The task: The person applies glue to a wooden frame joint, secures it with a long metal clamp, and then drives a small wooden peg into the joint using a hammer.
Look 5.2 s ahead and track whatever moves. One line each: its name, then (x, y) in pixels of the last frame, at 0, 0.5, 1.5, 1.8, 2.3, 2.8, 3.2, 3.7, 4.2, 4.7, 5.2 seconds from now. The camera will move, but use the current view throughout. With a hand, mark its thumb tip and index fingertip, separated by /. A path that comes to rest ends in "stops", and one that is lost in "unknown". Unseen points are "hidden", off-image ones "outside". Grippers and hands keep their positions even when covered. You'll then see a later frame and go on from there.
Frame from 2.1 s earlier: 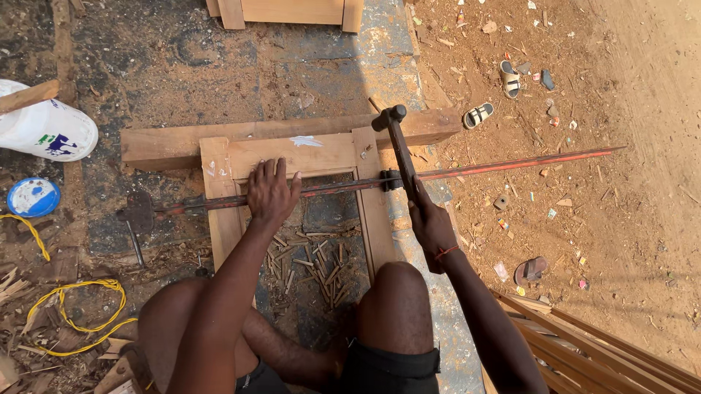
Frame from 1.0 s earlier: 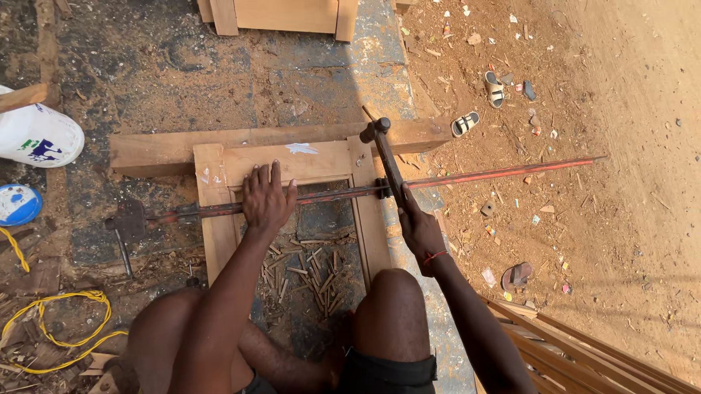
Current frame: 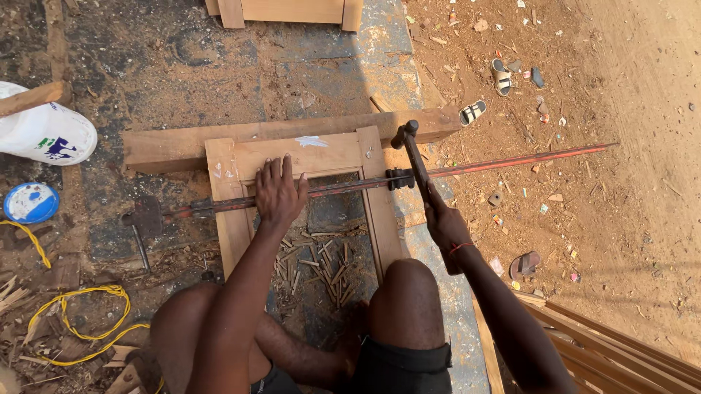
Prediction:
ball-peen hammer with wooden handle: (421, 177) (417, 184) (445, 309) (447, 311) (455, 319) (427, 311) (408, 305) stops
left hand: (302, 181)/(285, 160) (302, 181)/(284, 160) (347, 163)/(365, 143) (343, 159)/(359, 141) (343, 173)/(345, 169) (167, 222)/(150, 211) (238, 322)/(218, 322) (337, 351)/(321, 341) (343, 368)/(327, 359) (344, 374)/(329, 365) (346, 375)/(332, 365)
right hand: (424, 211)/(431, 183) (420, 215)/(426, 188) (463, 330)/(475, 322) (467, 332)/(476, 324) (457, 345)/(476, 325) (433, 345)/(442, 328) (402, 353)/(399, 344) (424, 368)/(424, 363) (426, 360)/(426, 356) (418, 371)/(425, 365) (419, 370)/(426, 363)

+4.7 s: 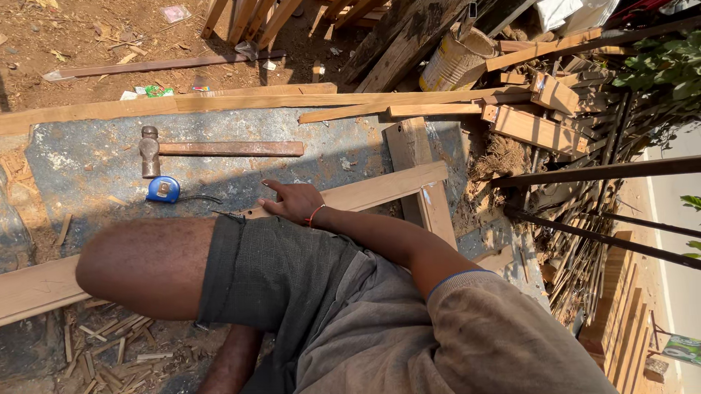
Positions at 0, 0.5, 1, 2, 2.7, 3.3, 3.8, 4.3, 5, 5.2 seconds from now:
long red metal bar clamp: outside outside outside outside outside outside (5, 160) outside outside outside
left hand: (260, 259)/(253, 264) (264, 255)/(255, 259) (264, 251)/(254, 255) (261, 254)/(247, 258) outside outside outside outside outside outside
right hand: (263, 207)/(267, 183) (265, 202)/(267, 180) (276, 205)/(280, 183) (263, 199)/(266, 181) (281, 206)/(279, 179) (283, 213)/(287, 191) outside outside outside outside

